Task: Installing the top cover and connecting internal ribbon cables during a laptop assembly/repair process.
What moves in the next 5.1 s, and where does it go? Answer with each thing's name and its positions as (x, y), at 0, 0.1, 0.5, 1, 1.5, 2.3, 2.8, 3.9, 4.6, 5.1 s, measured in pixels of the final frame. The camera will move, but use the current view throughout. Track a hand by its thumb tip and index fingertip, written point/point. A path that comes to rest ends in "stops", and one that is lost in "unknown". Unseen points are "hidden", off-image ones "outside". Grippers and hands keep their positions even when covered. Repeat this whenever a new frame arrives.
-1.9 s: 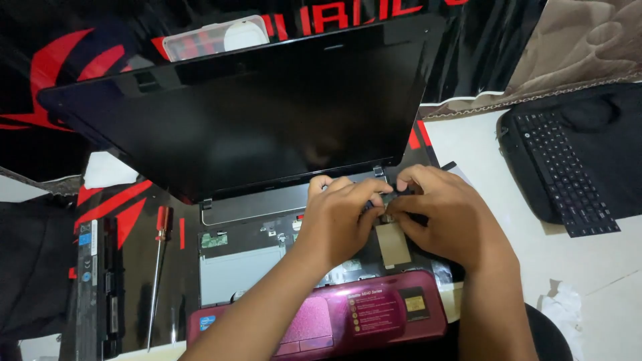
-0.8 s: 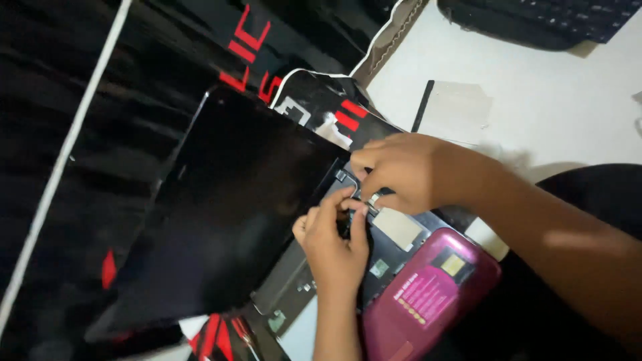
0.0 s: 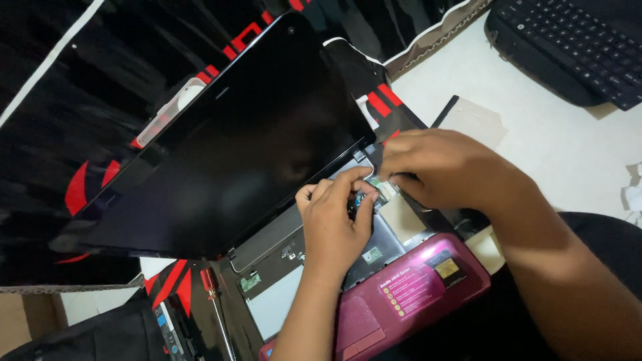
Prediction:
left hand: (373, 192)/(371, 170) (372, 192)/(370, 170) (372, 194)/(369, 168) (373, 195)/(372, 169) (372, 194)/(371, 168) (373, 202)/(369, 172) (367, 204)/(361, 170) (359, 204)/(354, 174) (355, 206)/(349, 177) (355, 203)/(348, 176)
right hand: (397, 181)/(392, 176) (399, 177)/(395, 173) (389, 185)/(401, 182) (380, 181)/(393, 183) (388, 191)/(395, 183) (382, 194)/(387, 188) (389, 194)/(378, 194) (379, 203)/(367, 190) (375, 201)/(364, 192) (373, 195)/(358, 190)

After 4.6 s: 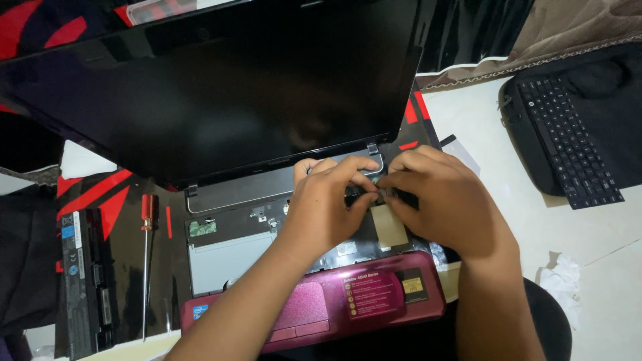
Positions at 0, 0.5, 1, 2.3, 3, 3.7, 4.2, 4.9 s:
short black internal cable with connector: (377, 196) (377, 194) (355, 204) (351, 202) (351, 202) (350, 203) (351, 204) (349, 210)
left hand: (367, 198)/(377, 166) (368, 195)/(376, 166) (343, 179)/(348, 158) (341, 176)/(335, 150) (331, 179)/(324, 147) (336, 205)/(344, 167) (341, 198)/(343, 169) (334, 189)/(336, 176)
right hand: (390, 199)/(383, 186) (393, 192)/(381, 182) (386, 198)/(373, 202) (372, 205)/(375, 216) (398, 207)/(377, 203) (382, 202)/(368, 196) (379, 194)/(377, 204) (379, 197)/(371, 210)

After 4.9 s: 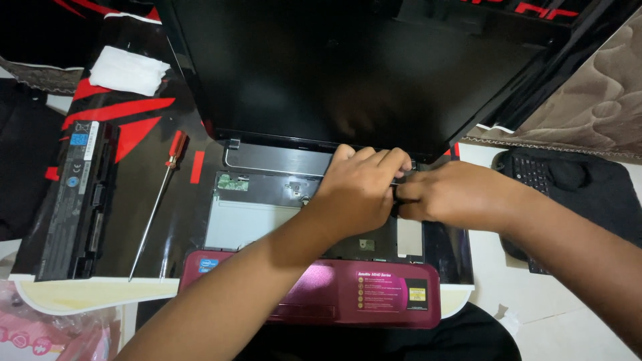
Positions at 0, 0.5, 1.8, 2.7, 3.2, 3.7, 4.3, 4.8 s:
left hand: (392, 182)/(401, 169) (386, 180)/(403, 163) (383, 186)/(391, 173) (382, 183)/(389, 166) (382, 184)/(389, 166) (383, 185)/(390, 167) (374, 173)/(388, 172) (385, 165)/(384, 179)
right hand: (422, 202)/(411, 212) (421, 213)/(408, 215) (421, 212)/(405, 213) (426, 198)/(412, 197) (427, 198)/(410, 196) (427, 200)/(415, 201) (447, 220)/(412, 200) (419, 239)/(410, 202)

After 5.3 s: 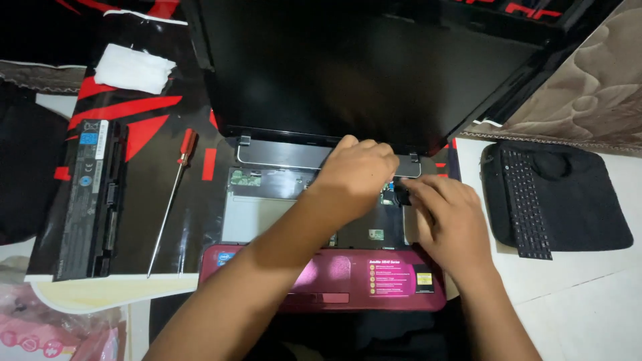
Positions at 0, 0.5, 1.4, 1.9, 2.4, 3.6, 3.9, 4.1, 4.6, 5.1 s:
left hand: (397, 161)/(390, 174) (368, 178)/(391, 163) (380, 174)/(400, 152) (394, 157)/(413, 162) (396, 171)/(411, 169) (396, 179)/(397, 180) (398, 181)/(399, 185) (395, 183)/(397, 187) (398, 184)/(395, 188) (402, 186)/(394, 187)
right hand: (413, 206)/(404, 187) (404, 206)/(390, 196) (409, 204)/(406, 198) (397, 212)/(393, 199) (408, 203)/(404, 197) (400, 192)/(407, 187) (404, 191)/(410, 187) (402, 190)/(411, 186) (402, 189)/(406, 192) (409, 195)/(408, 198)

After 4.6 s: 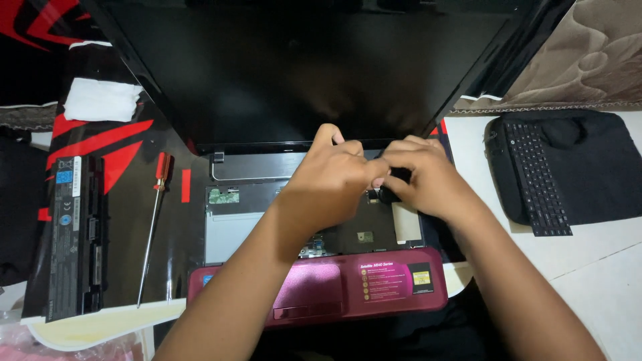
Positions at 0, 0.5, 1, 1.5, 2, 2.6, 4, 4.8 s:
left hand: (377, 176)/(373, 181) (381, 178)/(372, 180) (377, 183)/(372, 182) (367, 179)/(362, 184) (353, 176)/(351, 191) (347, 183)/(352, 189) (354, 198)/(361, 188) (343, 214)/(359, 193)

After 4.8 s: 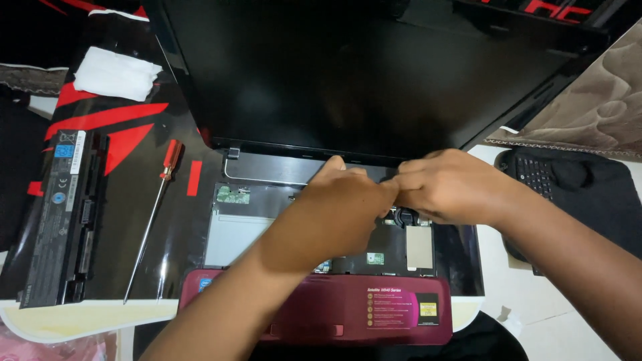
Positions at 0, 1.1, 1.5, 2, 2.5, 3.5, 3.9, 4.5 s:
short black internal cable with connector: (404, 217) (405, 215) (403, 216) (408, 215) (404, 221) (414, 220) stops
left hand: (364, 229)/(383, 209) (366, 224)/(383, 206) (365, 224)/(382, 205) (368, 223)/(385, 204) (384, 200)/(399, 188) (419, 201)/(418, 195) (402, 203)/(412, 197) (401, 212)/(402, 206)
right hand: (404, 201)/(404, 201) (405, 199)/(405, 200) (404, 202)/(409, 206) (401, 204)/(410, 199) (403, 202)/(409, 197) (460, 241)/(467, 216) (417, 240)/(429, 219) (422, 240)/(429, 218)

